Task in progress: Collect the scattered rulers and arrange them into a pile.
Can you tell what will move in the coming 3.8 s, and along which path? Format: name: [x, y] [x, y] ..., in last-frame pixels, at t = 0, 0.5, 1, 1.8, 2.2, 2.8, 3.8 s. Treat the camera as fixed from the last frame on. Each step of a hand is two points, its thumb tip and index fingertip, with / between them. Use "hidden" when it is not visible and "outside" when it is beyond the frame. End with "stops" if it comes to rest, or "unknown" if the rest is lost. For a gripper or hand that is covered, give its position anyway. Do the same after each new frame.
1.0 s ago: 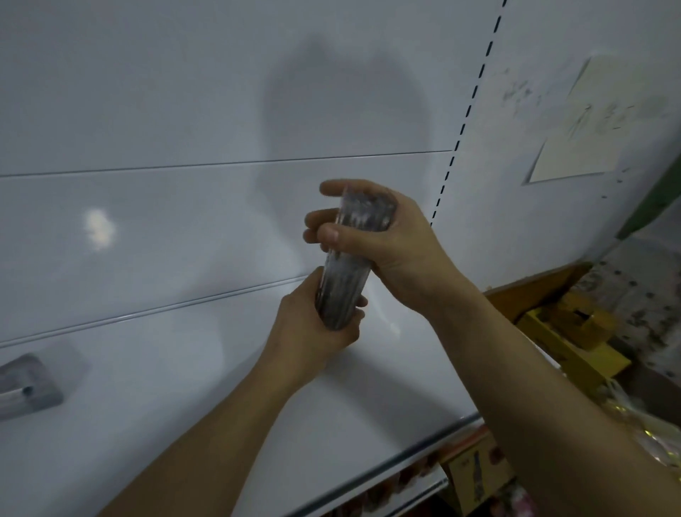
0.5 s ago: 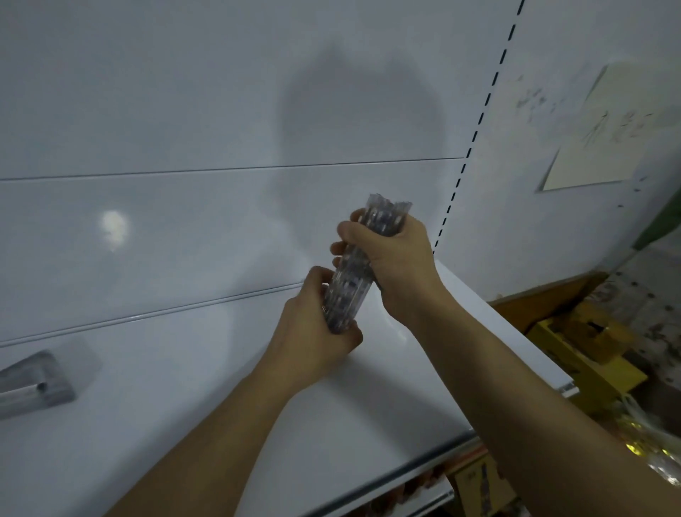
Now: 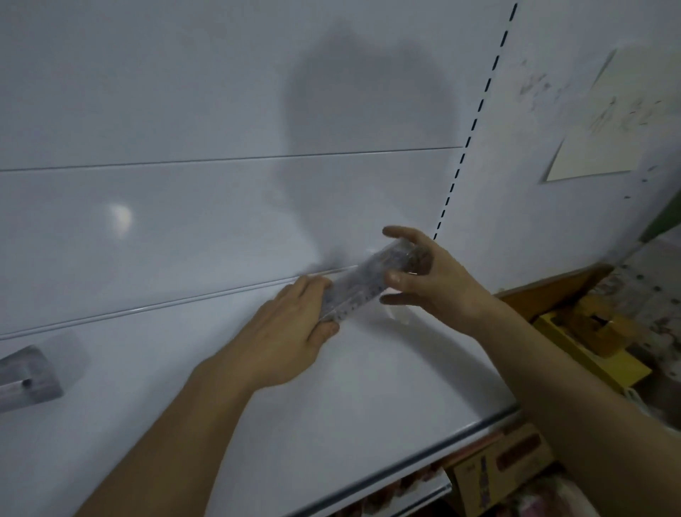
stack of clear plastic rulers: [360, 286] [339, 315] [329, 319] [325, 304] [330, 304] [329, 306] [328, 311]
left hand: [338, 318]/[337, 292] [325, 330]/[333, 290] [278, 349]/[285, 315] [266, 319]/[275, 320] [264, 342]/[261, 331] [260, 344]/[255, 326] [257, 351]/[250, 329]
right hand: [382, 277]/[383, 238] [376, 321]/[376, 298] [373, 324]/[363, 295] [364, 282]/[368, 293] [377, 316]/[378, 292] [383, 311]/[378, 295] [391, 315]/[379, 295]

